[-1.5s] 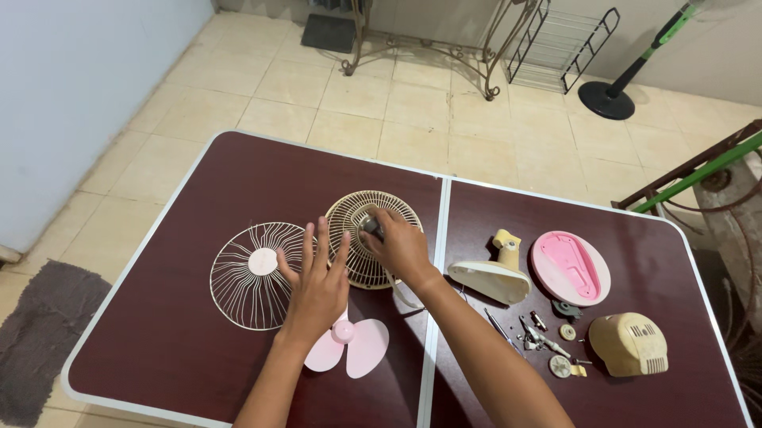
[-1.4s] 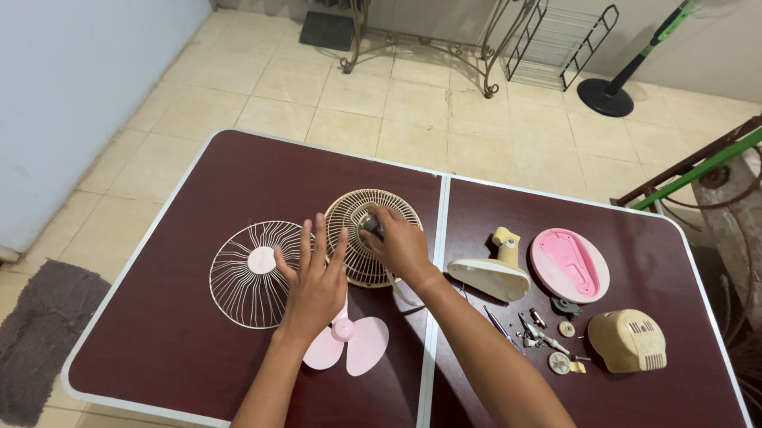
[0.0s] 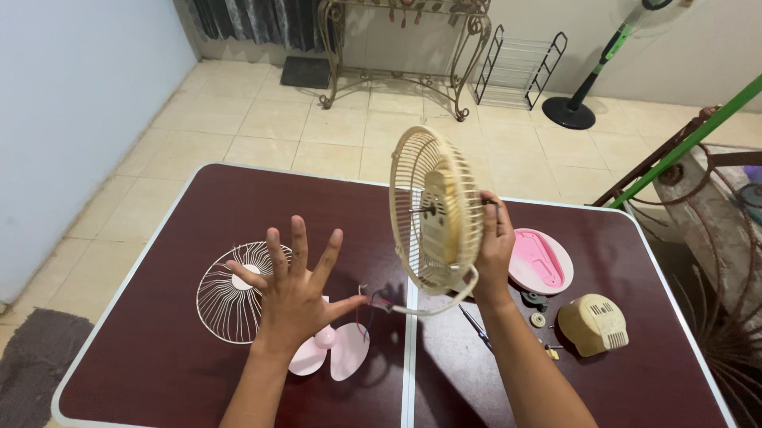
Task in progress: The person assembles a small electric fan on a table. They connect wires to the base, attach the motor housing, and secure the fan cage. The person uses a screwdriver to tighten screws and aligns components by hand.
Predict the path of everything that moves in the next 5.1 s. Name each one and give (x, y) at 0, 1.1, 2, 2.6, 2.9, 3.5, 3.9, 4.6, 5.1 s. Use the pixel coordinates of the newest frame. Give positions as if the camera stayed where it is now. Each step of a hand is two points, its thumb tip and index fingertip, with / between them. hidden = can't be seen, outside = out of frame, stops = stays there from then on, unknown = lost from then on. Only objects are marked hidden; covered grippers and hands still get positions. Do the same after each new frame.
cream rear fan cage with motor: (438, 212) (452, 212) (375, 246) (365, 259) (365, 262) (369, 268) stops
white motor cable with colored wires: (423, 311) (444, 302) (418, 318) (409, 324) (413, 325) (411, 322) (419, 322) stops
left hand: (368, 305)/(338, 234) (409, 333)/(395, 257) (386, 324)/(378, 257) (370, 315)/(360, 253) (368, 315)/(357, 252) (366, 314)/(350, 253) (374, 309)/(363, 252) (424, 390)/(424, 341) (423, 390)/(421, 348)
right hand: (488, 206)/(473, 195) (507, 213)/(483, 208) (390, 272)/(402, 244) (371, 266)/(375, 242) (370, 266)/(374, 244) (361, 266)/(364, 244) (372, 268)/(378, 233) (442, 376)/(446, 340) (443, 380)/(448, 347)

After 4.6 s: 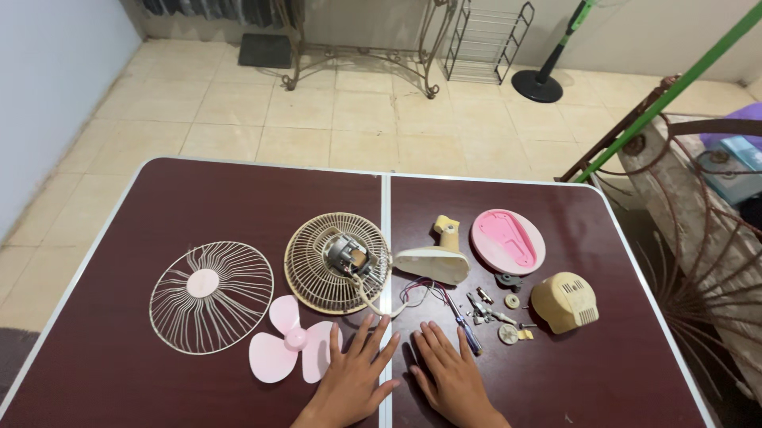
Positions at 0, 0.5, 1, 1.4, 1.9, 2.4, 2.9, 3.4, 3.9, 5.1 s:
cream fan stand with neck: (437, 257) (437, 257) (437, 257) (437, 257) (437, 257) (437, 257) (436, 252) (437, 253) (460, 248) (444, 282)
white motor cable with colored wires: (392, 314) (392, 314) (392, 314) (392, 314) (392, 314) (392, 314) (392, 314) (399, 308) (413, 288) (388, 277)
left hand: (397, 384)/(395, 335) (397, 384)/(394, 341) (397, 386)/(394, 343) (398, 384)/(395, 342) (397, 385)/(395, 342) (362, 329)/(357, 310) (399, 335)/(397, 292) (377, 320)/(391, 306) (394, 308)/(402, 286) (365, 283)/(377, 258)
right hand: (415, 368)/(418, 332) (417, 372)/(420, 338) (419, 372)/(421, 340) (419, 371)/(421, 339) (420, 371)/(422, 340) (428, 348)/(427, 326) (443, 272)/(449, 245) (453, 260)/(449, 243) (477, 262)/(472, 248) (460, 291)/(448, 269)

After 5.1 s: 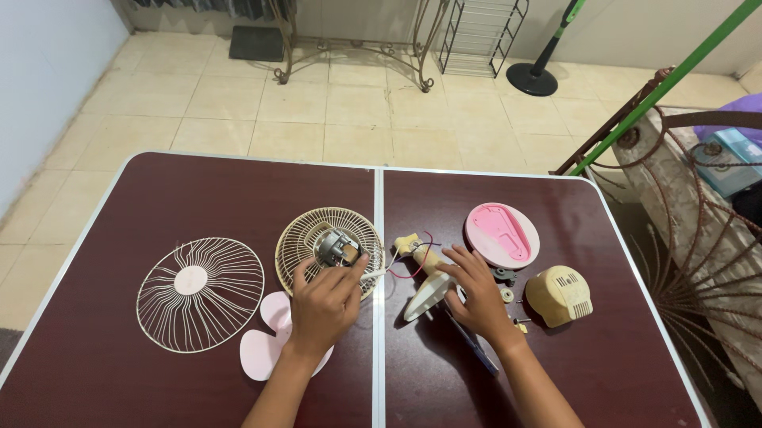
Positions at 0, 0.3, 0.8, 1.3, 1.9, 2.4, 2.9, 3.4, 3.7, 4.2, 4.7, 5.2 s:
white motor cable with colored wires: (377, 273) (381, 277) (392, 286) (395, 294) (401, 271) (406, 281) (393, 271) (381, 275) (378, 278) (383, 284) (378, 289) (377, 264)
left hand: (354, 280)/(366, 255) (360, 285)/(372, 262) (376, 312)/(392, 291) (399, 301)/(383, 271) (401, 279)/(402, 266) (405, 294)/(407, 280) (406, 273)/(397, 249) (381, 266)/(391, 271) (374, 268)/(391, 269) (382, 269)/(393, 251) (380, 265)/(384, 248) (377, 266)/(382, 250)
right hand: (451, 287)/(439, 265) (426, 281)/(417, 272) (413, 256)/(396, 248) (436, 253)/(417, 260) (432, 254)/(411, 259) (423, 258)/(418, 263) (399, 284)/(400, 258) (386, 301)/(398, 263) (382, 312)/(382, 293) (381, 318)/(379, 312) (392, 308)/(389, 284) (416, 256)/(422, 233)

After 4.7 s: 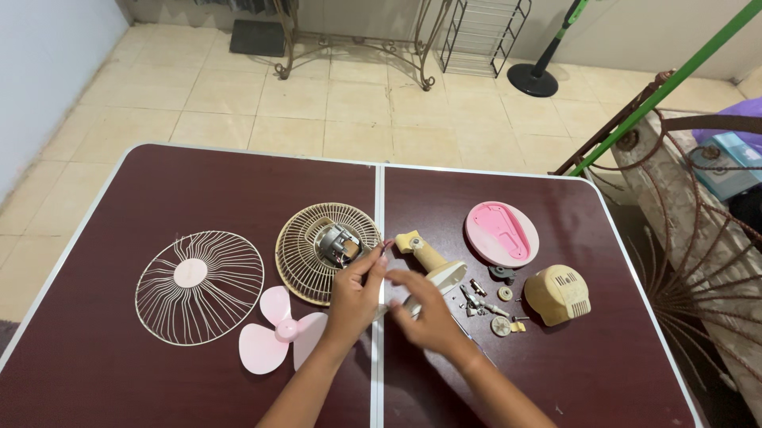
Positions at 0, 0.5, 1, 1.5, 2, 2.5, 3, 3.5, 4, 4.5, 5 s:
cream fan stand with neck: (435, 270) (427, 275) (424, 275) (403, 266) (415, 280) (417, 288) (410, 291) (412, 293) (407, 293) (408, 293) (402, 294)
white motor cable with colored wires: (381, 283) (380, 259) (382, 262) (341, 278) (340, 280) (340, 280) (336, 281) stops
left hand: (384, 260)/(387, 243) (380, 260)/(385, 245) (383, 266)/(387, 252) (391, 274)/(397, 255) (389, 281)/(407, 255) (388, 281)/(404, 255) (394, 287)/(401, 270) (386, 289)/(395, 262) (391, 278)/(393, 264) (398, 279)/(397, 269) (393, 276)/(394, 264)
right hand: (395, 303)/(391, 279) (419, 252)/(425, 229) (420, 269)/(417, 222) (405, 261)/(412, 211) (407, 273)/(417, 222) (407, 279)/(417, 232) (406, 282)/(415, 238) (405, 285)/(415, 239) (401, 284)/(409, 239) (400, 285)/(411, 241) (397, 286)/(411, 248)

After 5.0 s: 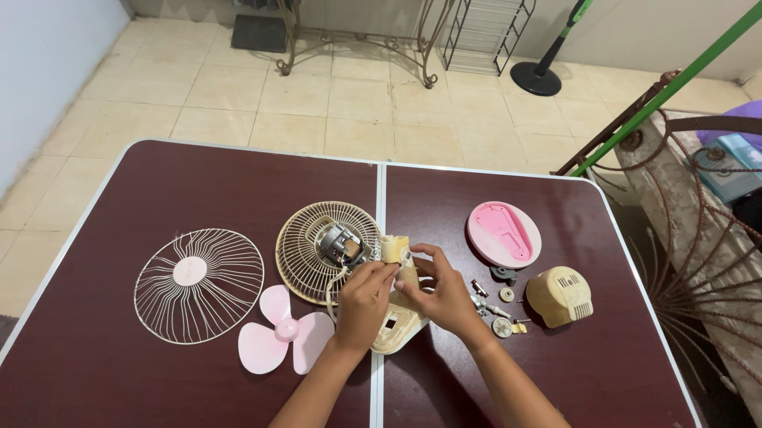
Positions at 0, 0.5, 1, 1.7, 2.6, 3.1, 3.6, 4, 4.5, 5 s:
cream fan stand with neck: (401, 297) (404, 298) (406, 294) (407, 296) (411, 292) (413, 296) (410, 298) (408, 301) (415, 293) (422, 293)
white motor cable with colored wires: (333, 284) (377, 286) (380, 273) (377, 275) (384, 276) (393, 270) (395, 270) (393, 266) (392, 264) (373, 266)
left hand: (392, 275)/(394, 263) (391, 276)/(390, 265) (391, 274)/(378, 250) (387, 270)/(391, 260) (400, 307)/(393, 274) (398, 284)/(398, 268) (400, 279)/(401, 271) (395, 276)/(398, 269) (398, 283)/(400, 265) (415, 331)/(420, 302)
right hand: (396, 285)/(411, 247) (400, 285)/(412, 250) (405, 282)/(415, 250) (401, 284)/(410, 252) (410, 280)/(419, 249) (408, 284)/(417, 252) (404, 283)/(411, 251) (403, 288)/(407, 254) (410, 280)/(417, 258) (418, 279)/(425, 265)

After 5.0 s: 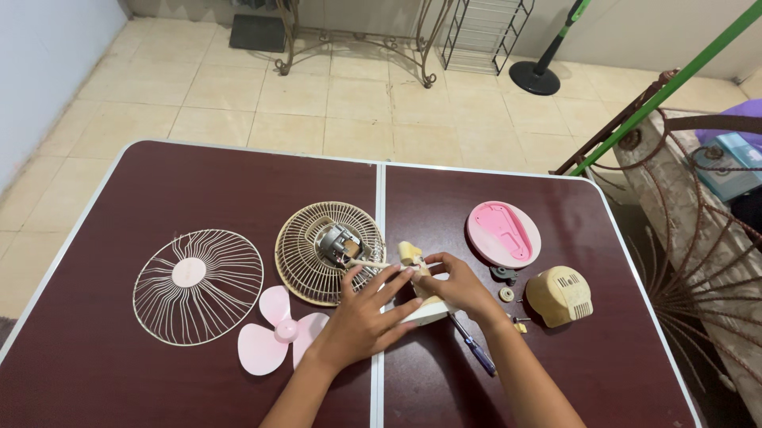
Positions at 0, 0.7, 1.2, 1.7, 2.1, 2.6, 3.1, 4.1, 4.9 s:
white motor cable with colored wires: (374, 264) (404, 261) (401, 260) (403, 259) (388, 261) stops
small metal bolt: hidden hidden hidden hidden hidden hidden hidden (478, 298) (440, 339)
left hand: (416, 329)/(421, 301) (401, 293)/(399, 281) (398, 293)/(397, 277) (402, 298)/(403, 281) (401, 301)/(403, 284) (437, 327)/(441, 294) (472, 360)/(478, 315) (457, 323)/(460, 292) (426, 353)/(432, 331)
right hand: (418, 278)/(425, 263) (445, 256)/(431, 262) (448, 263)/(436, 260) (454, 273)/(448, 255) (451, 289)/(451, 268) (484, 293)/(494, 272) (490, 292)/(493, 284) (484, 309)/(493, 305) (448, 349)/(450, 344)

